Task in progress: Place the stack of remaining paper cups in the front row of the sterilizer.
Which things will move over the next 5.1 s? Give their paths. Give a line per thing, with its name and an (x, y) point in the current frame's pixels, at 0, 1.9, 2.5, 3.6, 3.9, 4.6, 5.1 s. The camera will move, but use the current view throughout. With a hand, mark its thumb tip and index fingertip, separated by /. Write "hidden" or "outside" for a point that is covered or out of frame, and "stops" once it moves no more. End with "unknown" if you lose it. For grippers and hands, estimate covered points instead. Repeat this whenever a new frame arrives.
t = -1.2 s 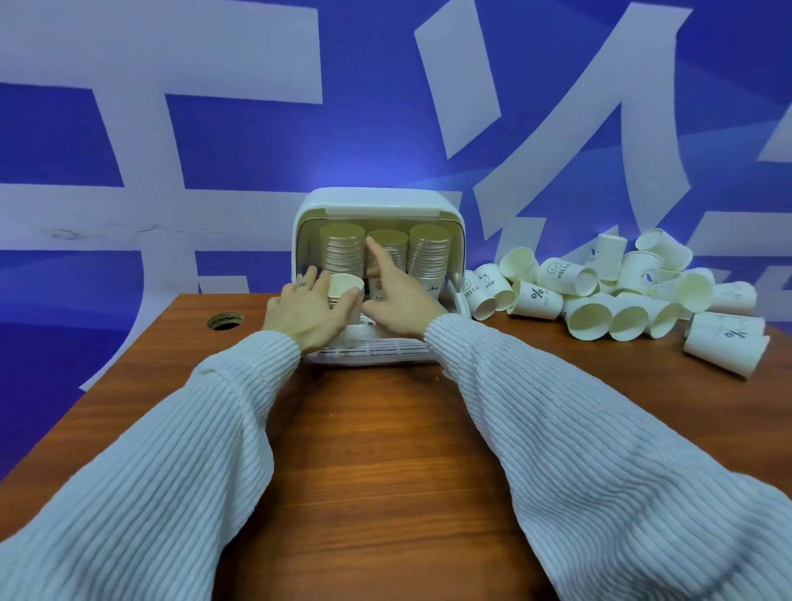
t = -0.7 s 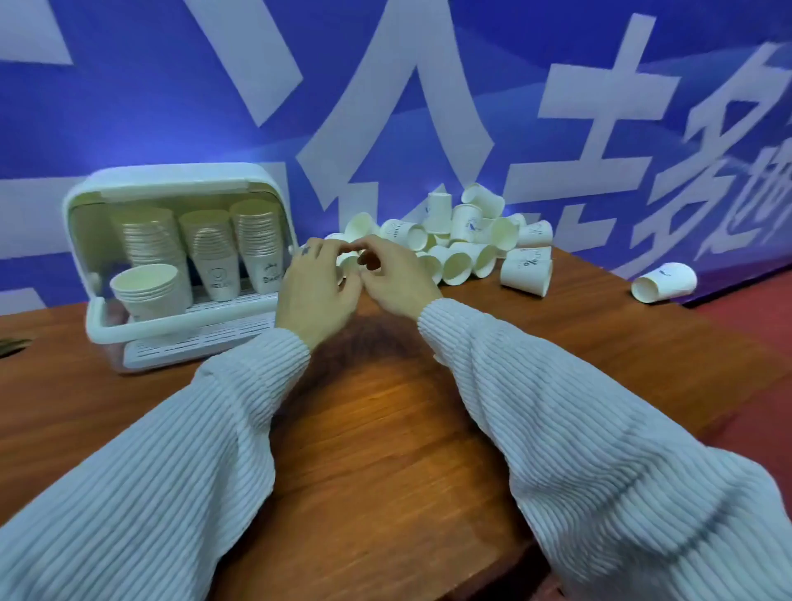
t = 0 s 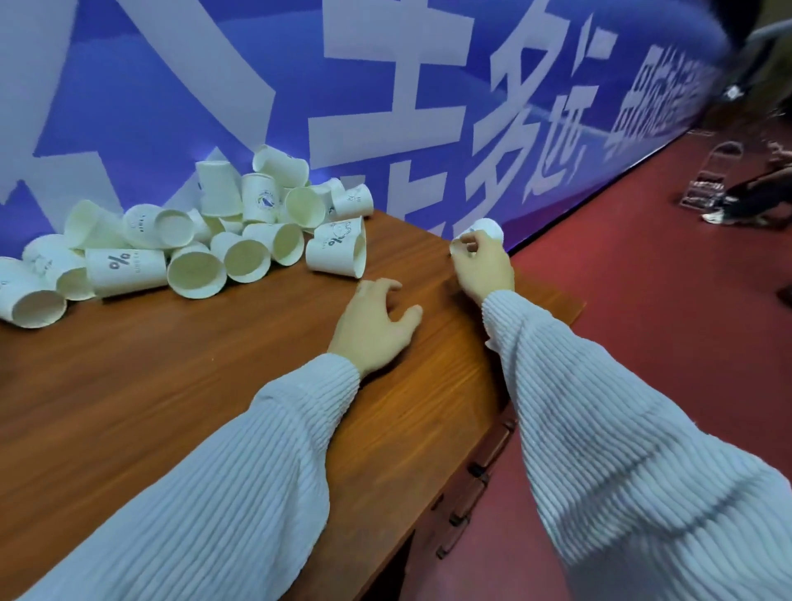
paper cup with round blue logo: (480, 235) (23, 353) hidden hidden outside outside outside
paper cup with percent sign: (337, 254) (309, 266) outside outside outside hidden hidden
left hand: (420, 304)/(403, 283) (123, 335)/(73, 294) outside unknown
right hand: (458, 249)/(460, 239) (305, 275)/(307, 275) outside outside outside outside (8, 308)/(27, 284)

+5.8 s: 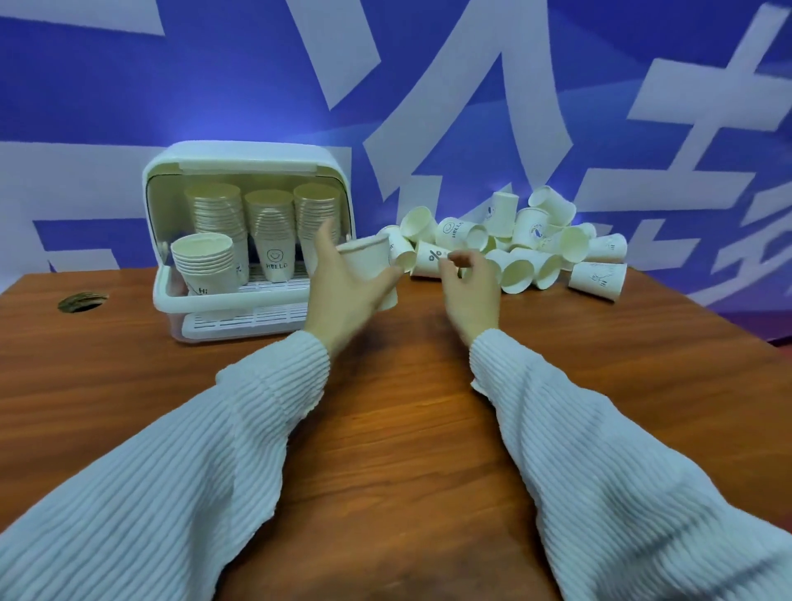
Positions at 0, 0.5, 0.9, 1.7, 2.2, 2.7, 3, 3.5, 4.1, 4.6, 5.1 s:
paper cup with HELLO smiley: (369, 270) (364, 292) (302, 271) (97, 228) (158, 200) (189, 226) (212, 243) (204, 241) stops
white paper cup: (495, 266) (469, 279) (406, 245) (206, 230) (214, 247) hidden hidden hidden hidden hidden hidden
paper cup with percent sign: (429, 259) (429, 259) (429, 259) (429, 259) (429, 259) (429, 259) (429, 259) (414, 263) (401, 297) (408, 307) (410, 306)
white paper cup: (418, 224) (418, 224) (418, 224) (418, 224) (418, 224) (418, 224) (418, 224) (418, 224) (418, 224) (418, 224) (435, 264)
left hand: (402, 268)/(332, 219) (394, 296)/(336, 233) (331, 268)/(265, 217) (141, 234)/(58, 197) (184, 202)/(129, 161) (209, 234)/(179, 205) (203, 233)/(201, 232) (278, 246)/(263, 217) (424, 287)/(392, 282) (431, 306)/(384, 275) (435, 307)/(389, 274)
right hand: (443, 259)/(445, 255) (489, 275)/(488, 272) (443, 239)/(441, 232) (229, 211)/(223, 201) (223, 238)/(215, 232) (234, 233)/(205, 238) (233, 240)/(220, 233) (416, 269)/(421, 250) (414, 306)/(415, 291) (434, 282)/(428, 267) (458, 273)/(455, 262)

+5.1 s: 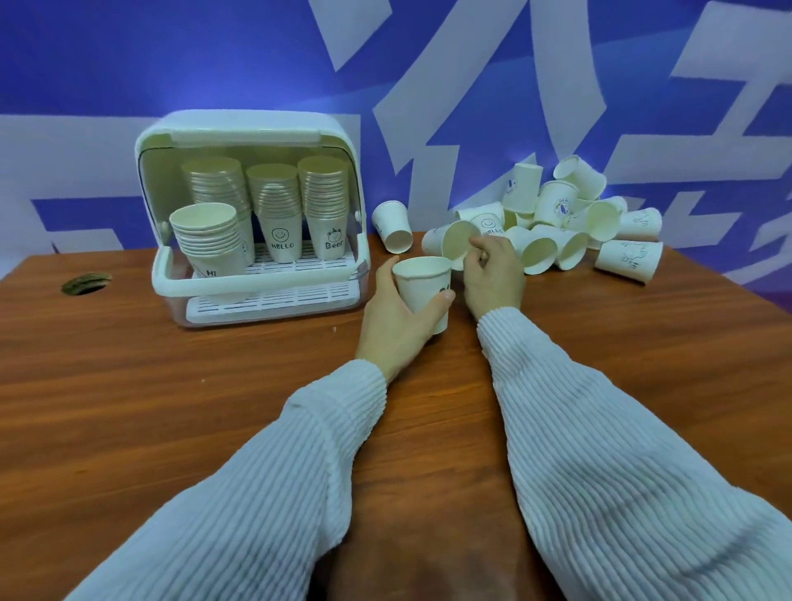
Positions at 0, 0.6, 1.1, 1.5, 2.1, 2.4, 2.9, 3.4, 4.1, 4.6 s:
paper cup with percent sign: (423, 289) (132, 226) (117, 226) (146, 234) (188, 156) (207, 177) (208, 211) (215, 211) stops
white paper cup: (450, 243) (284, 182) (201, 191) (221, 218) hidden hidden hidden hidden hidden hidden
white paper cup with line drawing: (392, 226) (392, 226) (392, 226) (392, 226) (392, 226) (392, 226) (392, 226) (386, 224) (427, 226) (418, 268)
left hand: (451, 290)/(401, 254) (188, 230)/(115, 204) (152, 227)/(93, 207) (175, 238)/(117, 217) (197, 266)/(125, 222) (207, 277)/(148, 229) (209, 281)/(164, 236) (316, 307)/(315, 292) (372, 317)/(365, 303) (471, 284)/(431, 274)
right hand: (476, 252)/(472, 241) (327, 182)/(321, 167) (222, 181)/(208, 161) (218, 204)/(215, 201) (209, 161)/(212, 172) (212, 191)/(213, 197) (204, 202)/(199, 184) (382, 250)/(389, 226) (430, 260)/(414, 245) (496, 266)/(481, 263)

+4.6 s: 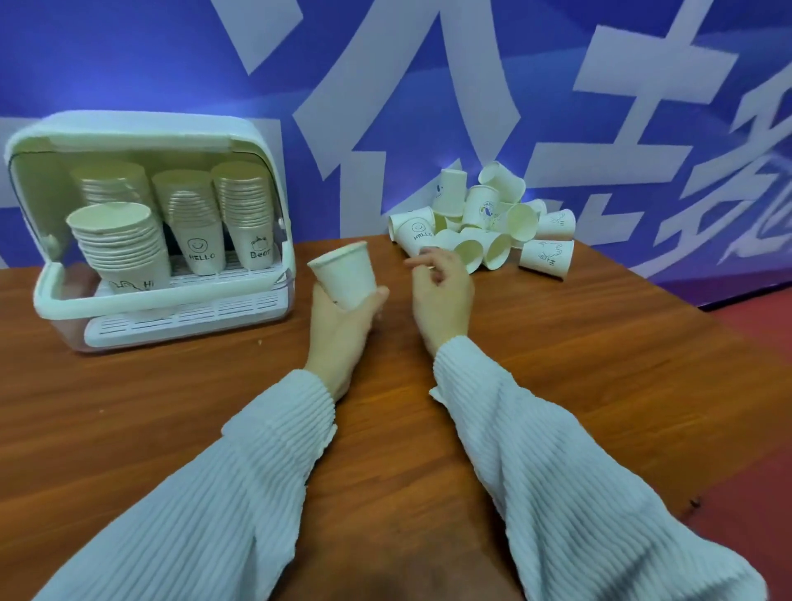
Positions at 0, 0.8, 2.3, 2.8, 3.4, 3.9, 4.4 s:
white paper cup with line drawing: (345, 275) (385, 291) (28, 239) (89, 182) (113, 210) stops
paper cup with blue logo: (460, 250) (451, 260) (79, 219) hidden hidden hidden hidden
paper cup with HELLO smiley: (416, 235) (416, 235) (416, 235) (416, 235) (368, 246) (332, 254) (378, 285)
left hand: (394, 289)/(357, 280) (414, 300)/(369, 274) (59, 246)/outside (123, 266)/(68, 218) (124, 271)/(81, 227) (298, 313)/(297, 287) (414, 276)/(379, 270)
right hand: (419, 270)/(405, 267) (455, 279)/(446, 266) (92, 203)/(45, 159) (111, 196)/(108, 197) (200, 186)/(190, 155) (331, 266)/(360, 241) (446, 261)/(443, 259)

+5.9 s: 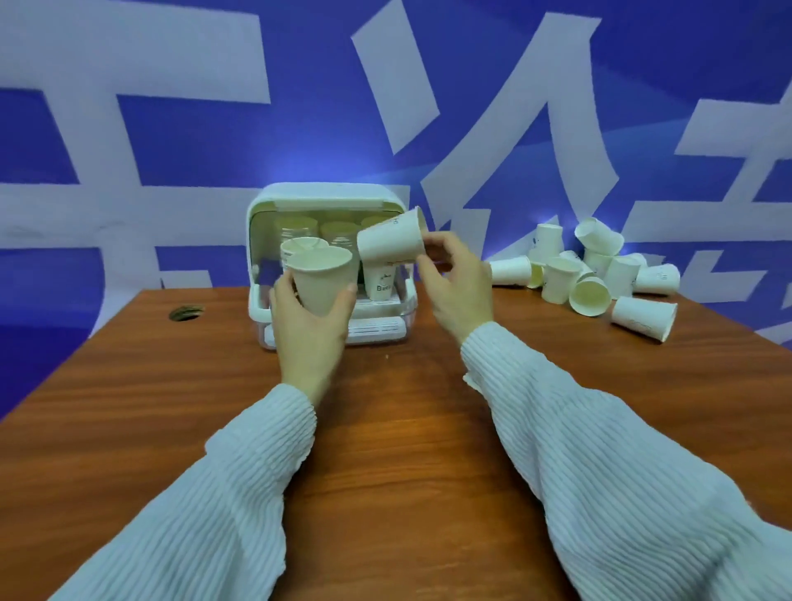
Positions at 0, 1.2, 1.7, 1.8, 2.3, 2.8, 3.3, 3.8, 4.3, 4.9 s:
paper cup with HELLO smiley: (322, 278) (257, 200) (295, 231) (294, 237) (294, 239) stops
white paper cup: (392, 237) (304, 251) hidden hidden hidden hidden hidden hidden hidden hidden
paper cup with rabbit drawing: (645, 317) (645, 317) (645, 317) (645, 317) (645, 317) (645, 317) (645, 317) (663, 312) (580, 332) (553, 316)
left hand: (355, 283)/(308, 265) (284, 213)/(233, 176) (306, 251)/(288, 208) (302, 246)/(292, 221) (312, 267)/(278, 218) (364, 269)/(354, 233) (561, 338)/(553, 305) (604, 349)/(581, 315) (593, 348)/(570, 306) (578, 321)/(541, 296)
right hand: (422, 257)/(418, 243) (312, 269)/(299, 259) (306, 268)/(313, 248) (310, 267)/(311, 220) (324, 281)/(314, 229) (399, 279)/(395, 244) (589, 329)/(586, 304) (658, 325)/(653, 316) (609, 314)/(604, 306) (602, 314)/(601, 297)

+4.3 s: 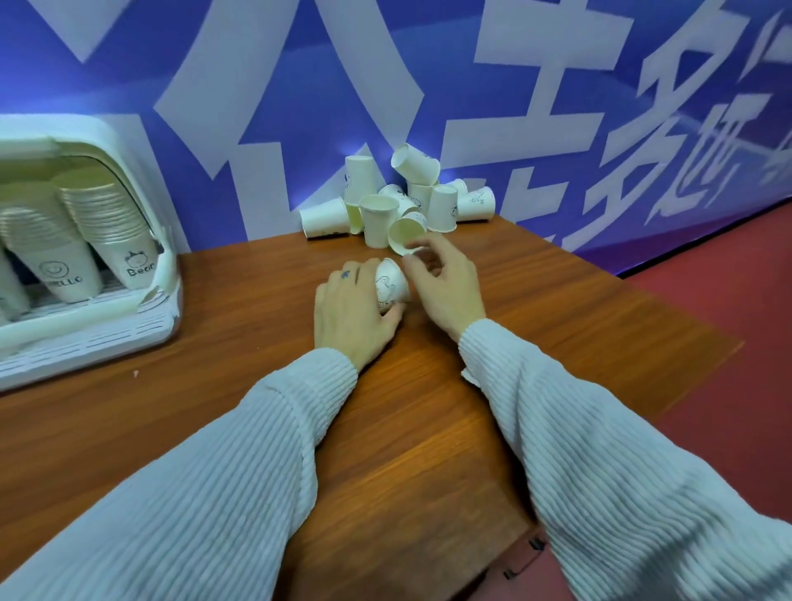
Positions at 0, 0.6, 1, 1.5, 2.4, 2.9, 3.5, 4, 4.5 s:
paper cup with rabbit drawing: (390, 283) (359, 269) (304, 279) outside outside outside (38, 271) stops
white paper cup with small print: (407, 233) (402, 239) (382, 250) (76, 242) (51, 270) (38, 286) (46, 297) (55, 297) (55, 297)
left hand: (402, 299)/(374, 255) (382, 272)/(342, 249) (325, 278)/(277, 258) outside outside outside outside (193, 291)/(197, 271) (336, 261)/(313, 230)
right hand: (409, 259)/(403, 250) (416, 255)/(416, 236) (411, 262)/(407, 242) (94, 227)/(80, 214) outside outside (26, 273)/(26, 281) (209, 232)/(195, 231) (364, 233)/(366, 203)

